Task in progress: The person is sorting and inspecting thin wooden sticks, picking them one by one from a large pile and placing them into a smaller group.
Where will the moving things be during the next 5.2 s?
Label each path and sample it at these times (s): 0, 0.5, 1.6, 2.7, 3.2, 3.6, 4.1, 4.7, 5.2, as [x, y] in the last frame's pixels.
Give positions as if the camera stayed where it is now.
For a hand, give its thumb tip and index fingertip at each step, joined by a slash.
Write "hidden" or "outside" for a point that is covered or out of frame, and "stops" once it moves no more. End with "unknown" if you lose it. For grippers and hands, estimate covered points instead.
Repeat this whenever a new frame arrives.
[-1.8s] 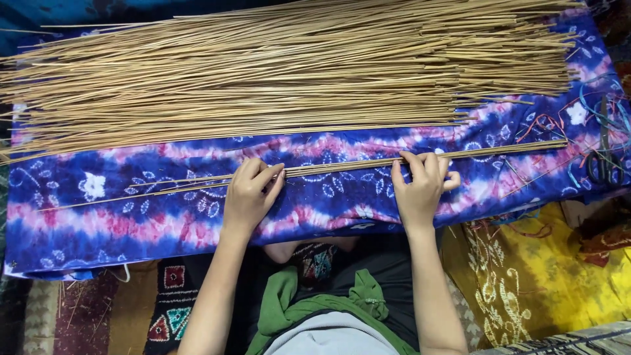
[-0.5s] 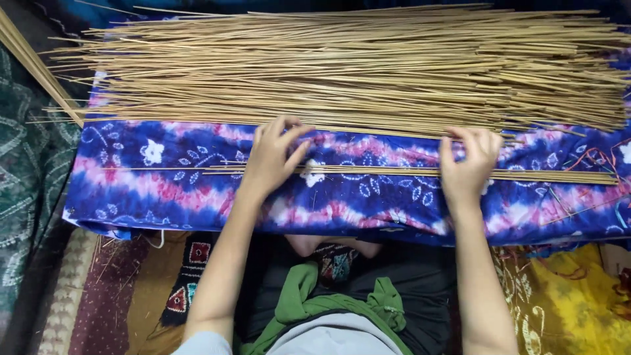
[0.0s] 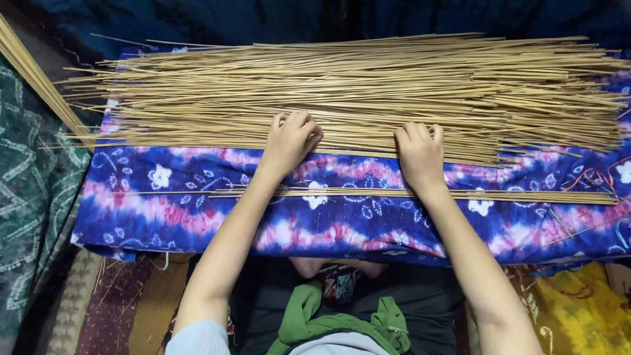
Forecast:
thin wooden stick: hidden hidden [294, 199] [191, 206] [193, 208] [210, 176] [193, 204] [245, 205] [252, 210]
left hand: [316, 139]/[315, 135] [314, 135]/[311, 135] [296, 197]/[283, 187] [318, 206]/[324, 199] [341, 213]/[351, 208] [343, 216]/[354, 215] [350, 218]/[358, 208] [345, 214]/[352, 204] [333, 205]/[334, 204]
right hand: [402, 138]/[398, 137] [414, 135]/[410, 137] [445, 211]/[451, 213] [449, 222]/[430, 218] [461, 223]/[430, 220] [463, 222]/[431, 227] [461, 234]/[432, 225] [432, 225]/[421, 225] [438, 221]/[430, 223]

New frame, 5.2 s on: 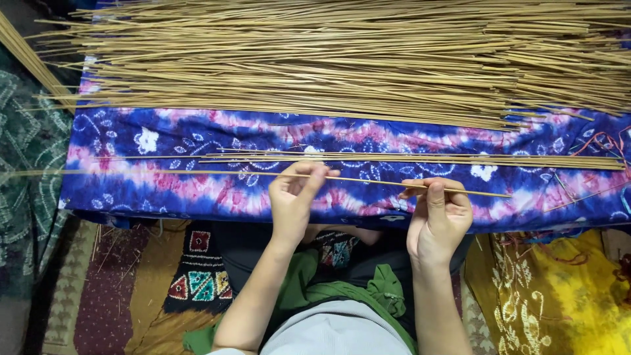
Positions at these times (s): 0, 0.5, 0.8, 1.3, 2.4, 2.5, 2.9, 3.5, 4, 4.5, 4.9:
thin wooden stick: [242, 173] [289, 162] [319, 166] [356, 165] [505, 210] [510, 205] [551, 210] [559, 229] [558, 257] [543, 219] [535, 223]
left hand: [328, 167]/[329, 167] [296, 157]/[299, 156] [337, 163]/[340, 156] [313, 157]/[315, 150] [355, 179]/[354, 175] [328, 167]/[334, 169] [348, 181]/[351, 182] [349, 189]/[357, 190] [336, 185]/[349, 182] [299, 160]/[312, 162] [334, 174]/[338, 172]
right hand: [438, 184]/[429, 186] [439, 180]/[431, 179] [428, 175]/[417, 172] [483, 170]/[488, 172] [396, 186]/[413, 186] [421, 183]/[437, 184] [393, 193]/[412, 193] [408, 186]/[417, 193] [397, 190]/[404, 199] [417, 187]/[426, 189] [398, 190]/[409, 195]

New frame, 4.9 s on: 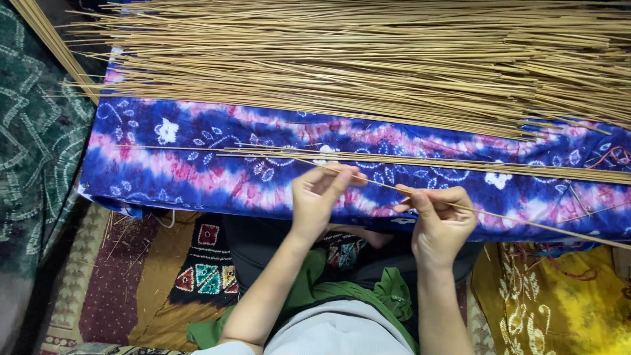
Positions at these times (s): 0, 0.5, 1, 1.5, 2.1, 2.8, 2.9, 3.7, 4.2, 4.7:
thin wooden stick: [554, 229] [532, 237] [470, 194] [447, 193] [421, 183] [388, 175] [368, 167] [327, 173] [295, 161] [214, 165]
left hand: [354, 171]/[357, 170] [361, 175]/[367, 176] [314, 152]/[319, 154] [364, 168]/[362, 169] [362, 164]/[371, 165] [347, 160]/[364, 165] [319, 152]/[337, 157] [372, 179]/[385, 184] [350, 166]/[363, 172] [369, 179]/[381, 184]
right hand: [415, 191]/[426, 197] [409, 185]/[416, 191] [453, 185]/[454, 189] [431, 183]/[428, 188] [440, 184]/[433, 183] [449, 184]/[442, 182] [467, 184]/[461, 180] [426, 190]/[430, 192] [439, 187]/[437, 187] [437, 185]/[425, 190]

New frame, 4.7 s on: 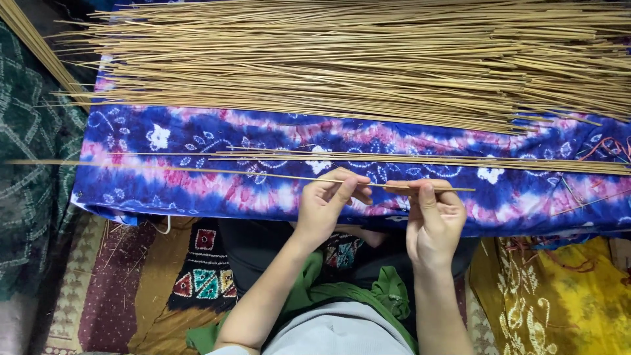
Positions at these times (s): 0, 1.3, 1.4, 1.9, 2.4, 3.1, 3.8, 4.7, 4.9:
thin wooden stick: [202, 170] [202, 158] [208, 158] [280, 165] [398, 169] [475, 180] [543, 227] [550, 218] [551, 217]
left hand: [358, 179]/[370, 183] [333, 170]/[345, 171] [336, 172]/[348, 173] [304, 164]/[314, 162] [286, 158]/[302, 154] [291, 160]/[308, 157] [343, 184]/[357, 190] [336, 176]/[350, 178] [321, 173]/[332, 174]
right hand: [426, 182]/[415, 188] [436, 184]/[436, 179] [428, 186]/[430, 181] [486, 177]/[496, 171] [514, 177]/[520, 170] [459, 174]/[469, 175] [409, 190]/[417, 190] [426, 186]/[434, 185] [444, 182]/[457, 181]

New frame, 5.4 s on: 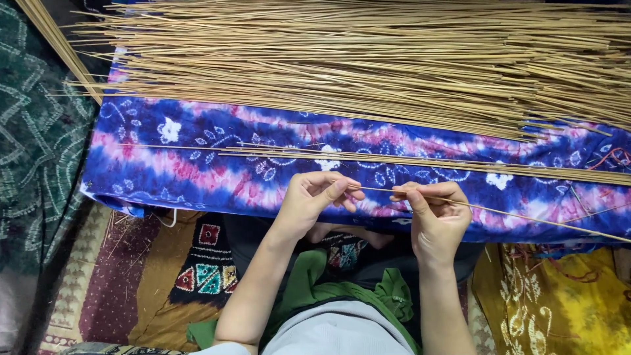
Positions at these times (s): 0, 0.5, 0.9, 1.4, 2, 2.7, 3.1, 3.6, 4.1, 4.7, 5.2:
thin wooden stick: [567, 227] [530, 204] [524, 211] [505, 212] [516, 213] [433, 183] [394, 181] [371, 173] [339, 177] [268, 169] [235, 150]
left hand: [348, 182]/[360, 185] [302, 152]/[313, 154] [353, 167]/[354, 159] [320, 161]/[324, 151] [368, 172]/[370, 165] [322, 155]/[325, 151] [371, 175]/[373, 170] [354, 168]/[357, 164] [373, 178]/[374, 173] [374, 177]/[374, 169] [333, 159]/[332, 151]
right hand: [407, 190]/[418, 192] [439, 183]/[448, 185] [412, 179]/[422, 180] [432, 181]/[440, 186] [410, 178]/[419, 184] [449, 185]/[458, 189] [422, 184]/[436, 192] [437, 177]/[452, 176] [431, 177]/[443, 179] [432, 179]/[440, 183] [453, 178]/[459, 174]

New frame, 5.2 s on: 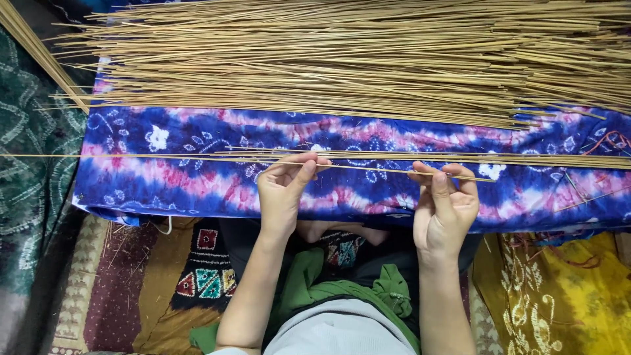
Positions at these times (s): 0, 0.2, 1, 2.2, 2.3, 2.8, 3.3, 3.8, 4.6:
thin wooden stick: [217, 158] [222, 159] [276, 151] [392, 158] [386, 157] [374, 157] [377, 157] [374, 156] hidden
left hand: [316, 161]/[316, 152] [317, 165]/[317, 154] [288, 149]/[268, 128] [335, 160]/[335, 156] [334, 163]/[333, 160] [353, 162]/[355, 160] [359, 166]/[362, 161] [358, 163]/[360, 157] [340, 96]/[345, 86]
right hand: [440, 174]/[446, 169] [440, 175]/[446, 171] [436, 168]/[453, 160] [456, 165]/[459, 158] [451, 171]/[457, 160] [442, 166]/[443, 162] [445, 165]/[448, 160] [444, 166]/[445, 161] [393, 99]/[394, 97]

